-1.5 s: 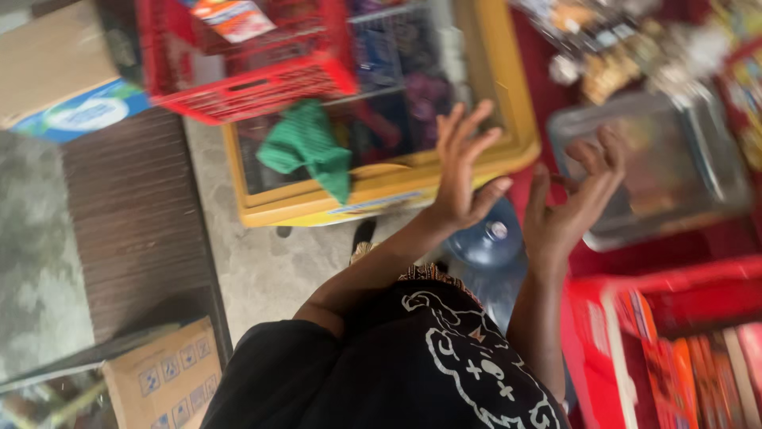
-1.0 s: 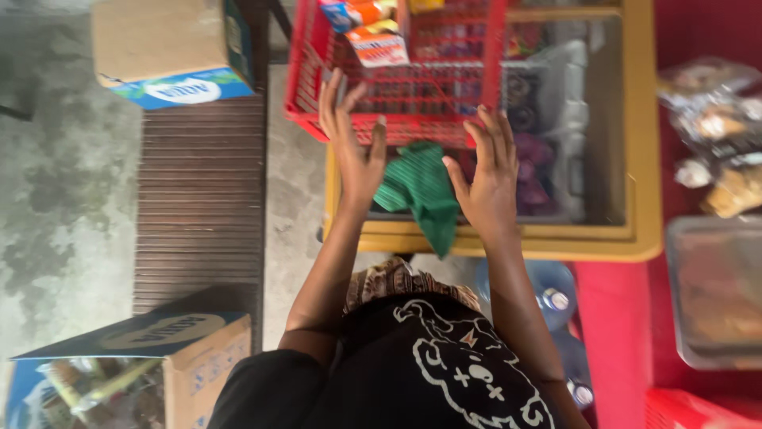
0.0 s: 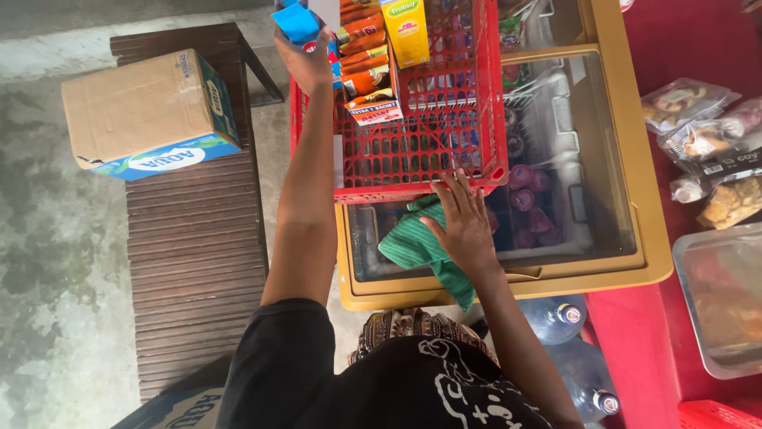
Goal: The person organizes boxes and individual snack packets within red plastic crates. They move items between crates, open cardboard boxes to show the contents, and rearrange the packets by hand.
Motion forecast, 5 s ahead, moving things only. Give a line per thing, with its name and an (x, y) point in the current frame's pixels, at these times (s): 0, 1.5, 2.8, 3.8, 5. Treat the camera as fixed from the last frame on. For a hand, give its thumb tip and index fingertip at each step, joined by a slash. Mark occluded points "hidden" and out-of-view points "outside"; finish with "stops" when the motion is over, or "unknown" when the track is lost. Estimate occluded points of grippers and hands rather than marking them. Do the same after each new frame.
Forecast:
blue and white box of blue snack packets: (307, 33) (372, 106) outside outside outside
left hand: (327, 31)/(281, 22) (330, 144)/(306, 107) outside outside outside
right hand: (422, 220)/(436, 182) (447, 200)/(490, 152) outside outside outside

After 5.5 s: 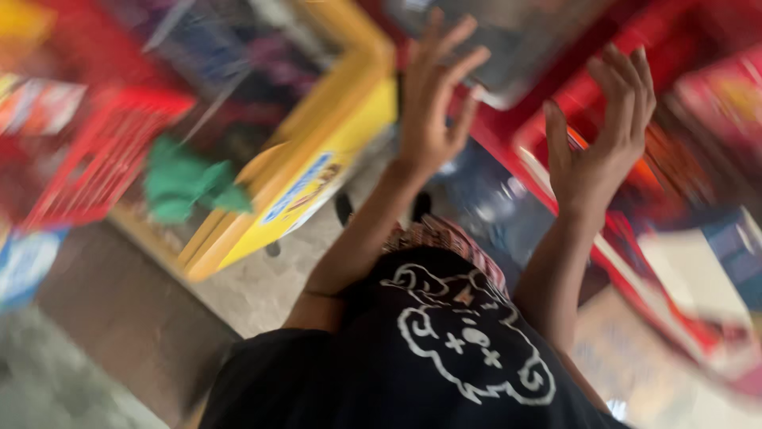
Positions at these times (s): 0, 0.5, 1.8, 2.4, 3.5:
yellow box of colorful candy sticks: (18, 26) hidden outside outside (214, 22)
left hand: (480, 82)/(482, 49) (115, 141)/(77, 125) outside outside (160, 16)/outside
right hand: (552, 104)/(592, 71) (154, 141)/(115, 78) (25, 123)/outside (20, 104)/outside (269, 58)/outside

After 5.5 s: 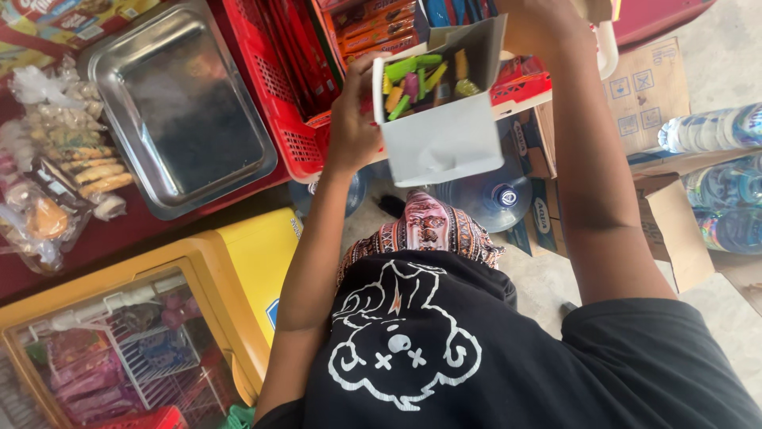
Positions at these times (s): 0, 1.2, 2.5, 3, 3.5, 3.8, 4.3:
blue and white box of blue snack packets: (458, 12) (495, 21) (469, 59) stops
yellow box of colorful candy sticks: (435, 98) (346, 105) (319, 137) (319, 145) (233, 116) (244, 117) (260, 93)
left hand: (417, 115)/(385, 55) (336, 116)/(302, 75) (280, 169)/(235, 104) (302, 156)/(258, 115) (374, 156)/(258, 158) (342, 142)/(283, 114) (270, 131)/(242, 105)
right hand: (495, 28)/(505, 3) (449, 81)/(432, 9) (381, 117)/(339, 74) (367, 138)/(307, 103) (260, 153)/(240, 93) (243, 224)/(185, 144) (307, 176)/(261, 98)

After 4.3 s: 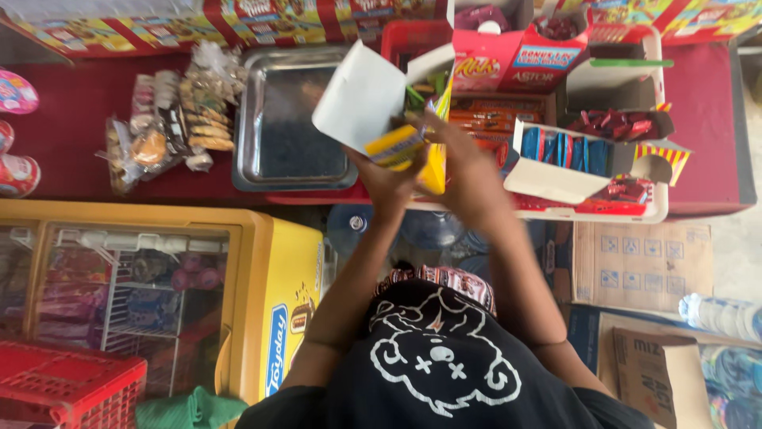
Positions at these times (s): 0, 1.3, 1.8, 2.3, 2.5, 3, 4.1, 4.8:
blue and white box of blue snack packets: (562, 161) (562, 161) (562, 161) (562, 161) (562, 161) (562, 161) (501, 144) (512, 150)
yellow box of colorful candy sticks: (407, 122) (439, 156) (422, 168) (422, 164) (435, 164) stops
left hand: (396, 150)/(376, 127) (405, 175)/(399, 118) (404, 168)/(381, 122) (379, 153)/(381, 122) (382, 150)/(393, 120) (424, 161)/(391, 115) (445, 165)/(424, 125) (464, 165)/(448, 123)
right hand: (414, 191)/(419, 123) (450, 180)/(473, 108) (433, 195)/(453, 124) (435, 184)/(455, 137) (466, 160)/(479, 129) (510, 194)/(536, 129) (507, 166)/(518, 127) (557, 173)/(582, 123)

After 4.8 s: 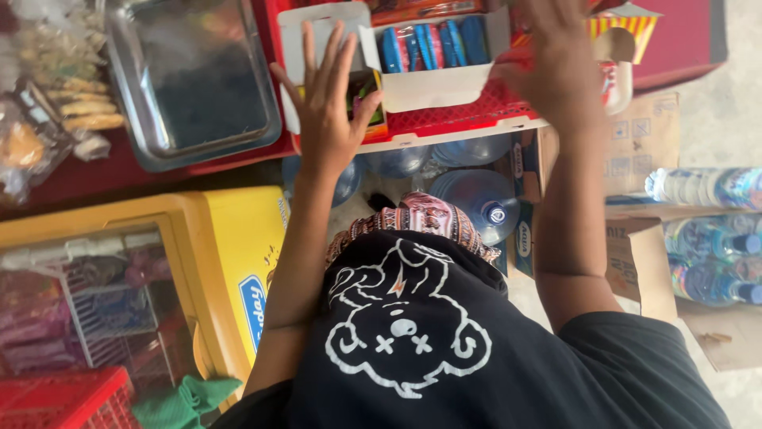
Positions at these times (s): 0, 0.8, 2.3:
red and yellow striped snack box: (613, 31) (574, 41) (578, 28)
left hand: (385, 91)/(351, 38) (432, 92)/(411, 33) (453, 92)/(435, 38)
right hand: (498, 78)/(518, 3) (526, 97)/(617, 43) (511, 79)/(588, 26)

